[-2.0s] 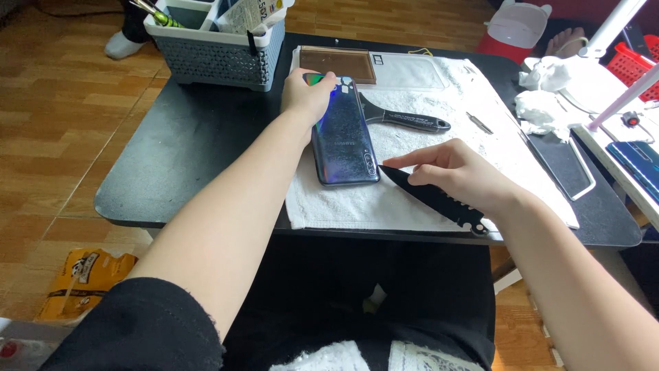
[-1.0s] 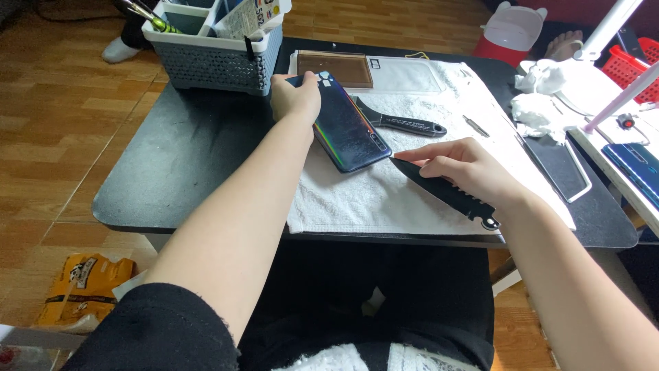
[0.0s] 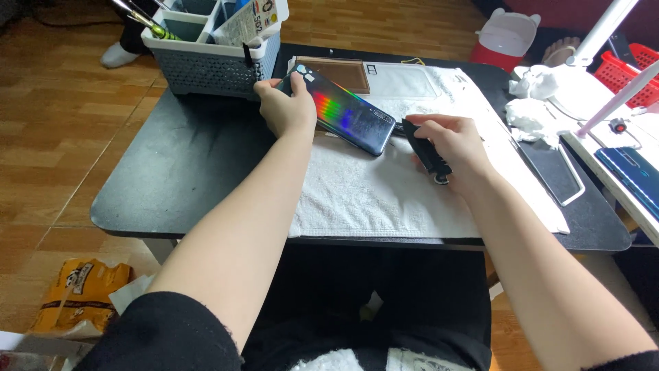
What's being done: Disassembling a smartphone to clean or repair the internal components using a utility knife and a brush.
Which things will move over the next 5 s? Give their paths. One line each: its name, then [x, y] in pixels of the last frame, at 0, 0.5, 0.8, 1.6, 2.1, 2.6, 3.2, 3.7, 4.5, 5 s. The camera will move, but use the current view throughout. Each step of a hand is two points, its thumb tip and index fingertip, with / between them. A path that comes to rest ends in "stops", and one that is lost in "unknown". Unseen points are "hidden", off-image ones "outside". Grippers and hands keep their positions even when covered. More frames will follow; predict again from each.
black utility knife: [425, 150] [420, 154] [420, 155] [423, 161] [426, 166] [426, 167] [429, 169] [432, 171] stops
right hand: [412, 133]/[409, 119] [405, 136]/[402, 123] [406, 138]/[402, 124] [407, 144]/[400, 129] [411, 144]/[392, 135] [410, 146]/[393, 137] [411, 147]/[393, 143] [410, 149]/[393, 149] stops

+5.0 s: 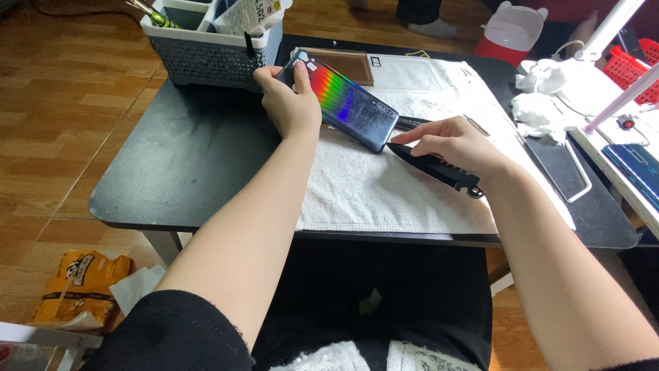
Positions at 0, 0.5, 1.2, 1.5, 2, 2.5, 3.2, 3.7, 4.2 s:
black utility knife: [437, 169] [437, 170] [434, 173] [435, 173] [436, 175] [437, 173] [431, 170] [443, 154] [461, 143]
left hand: [296, 63]/[282, 75] [297, 63]/[283, 74] [296, 63]/[282, 75] [297, 63]/[282, 73] [297, 63]/[283, 75] [297, 63]/[283, 75] [298, 61]/[284, 74] [303, 51]/[300, 63] [285, 39]/[321, 62]
right hand: [414, 146]/[395, 144] [414, 148]/[395, 147] [411, 152]/[392, 152] [411, 152]/[392, 152] [412, 153]/[393, 152] [413, 152]/[393, 150] [411, 149]/[390, 143] [428, 135]/[405, 122] [446, 121]/[424, 104]

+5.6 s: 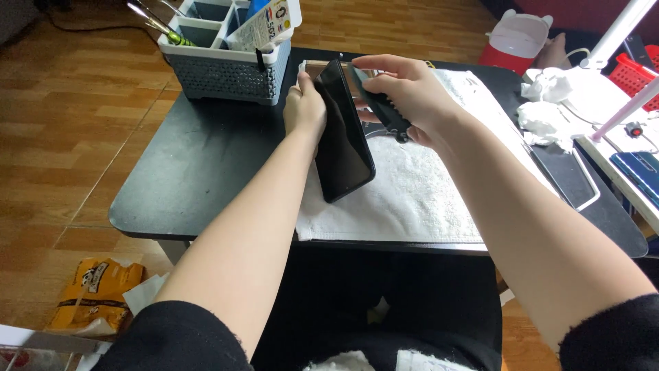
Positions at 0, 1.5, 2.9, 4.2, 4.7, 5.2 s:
black utility knife: [381, 104] [373, 99] [368, 100] [373, 109] [382, 123] [394, 139]
left hand: [297, 71]/[311, 90] [294, 75]/[309, 89] [301, 63]/[316, 90] [314, 51]/[307, 95] stops
right hand: [367, 84]/[351, 65] [355, 77]/[340, 59] [350, 76]/[336, 57] [357, 92]/[336, 74] [364, 103]/[343, 85] [376, 117]/[350, 103]

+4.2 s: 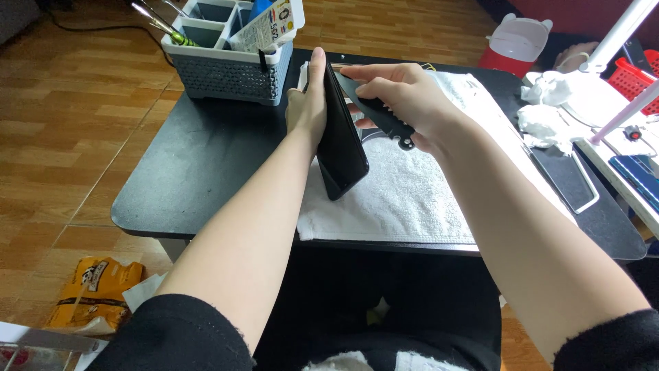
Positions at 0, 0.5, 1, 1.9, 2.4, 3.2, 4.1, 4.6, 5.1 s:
black utility knife: [375, 110] [388, 124] hidden [445, 172] [444, 180] [458, 187] [474, 192] [473, 133] [473, 144]
left hand: [317, 52]/[308, 95] [314, 50]/[308, 95] [315, 54]/[305, 97] [311, 59]/[298, 96] [307, 62]/[299, 96] [305, 62]/[298, 96] [298, 64]/[297, 99] [292, 57]/[293, 97] [288, 58]/[292, 99]
right hand: [360, 93]/[338, 75] [366, 104]/[345, 86] [378, 118]/[352, 104] [402, 148]/[371, 134] [405, 151]/[374, 138] [417, 164]/[383, 152] [431, 169]/[398, 157] [479, 120]/[464, 104] [421, 109]/[414, 114]

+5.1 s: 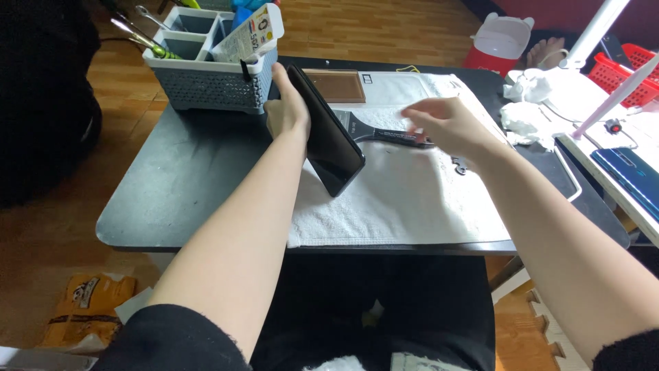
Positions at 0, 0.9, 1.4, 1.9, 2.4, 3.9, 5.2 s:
iridescent dark blue smartphone: [326, 132] [356, 98] [364, 139] [360, 135] [356, 139] [355, 139] [363, 137]
left hand: [271, 67]/[278, 106] [294, 41]/[334, 70] [353, 125]/[338, 103] [354, 129]/[340, 107] [346, 119]/[330, 102] [329, 117]/[329, 124] [302, 119]/[316, 109]
right hand: [405, 111]/[399, 117] [362, 123]/[350, 74] [347, 165]/[346, 120] [353, 128]/[353, 112] [356, 126]/[360, 115] [357, 126]/[360, 117] [342, 164]/[363, 117]

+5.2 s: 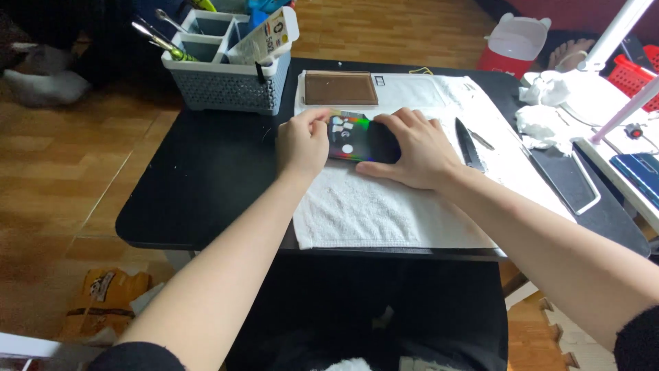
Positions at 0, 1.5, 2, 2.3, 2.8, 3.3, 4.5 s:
iridescent dark blue smartphone: [377, 141] [398, 182] stops
left hand: [317, 122]/[330, 113] [342, 111]/[337, 111] [335, 90]/[333, 98] [326, 124]/[333, 127] [327, 137]/[332, 137] [324, 139]/[330, 145] [342, 152]/[342, 147]
right hand: [356, 169]/[378, 121] [340, 147]/[345, 155] [338, 143]/[352, 157] [335, 140]/[345, 155] [336, 137]/[344, 152] [343, 140]/[346, 151] [353, 137]/[362, 159]

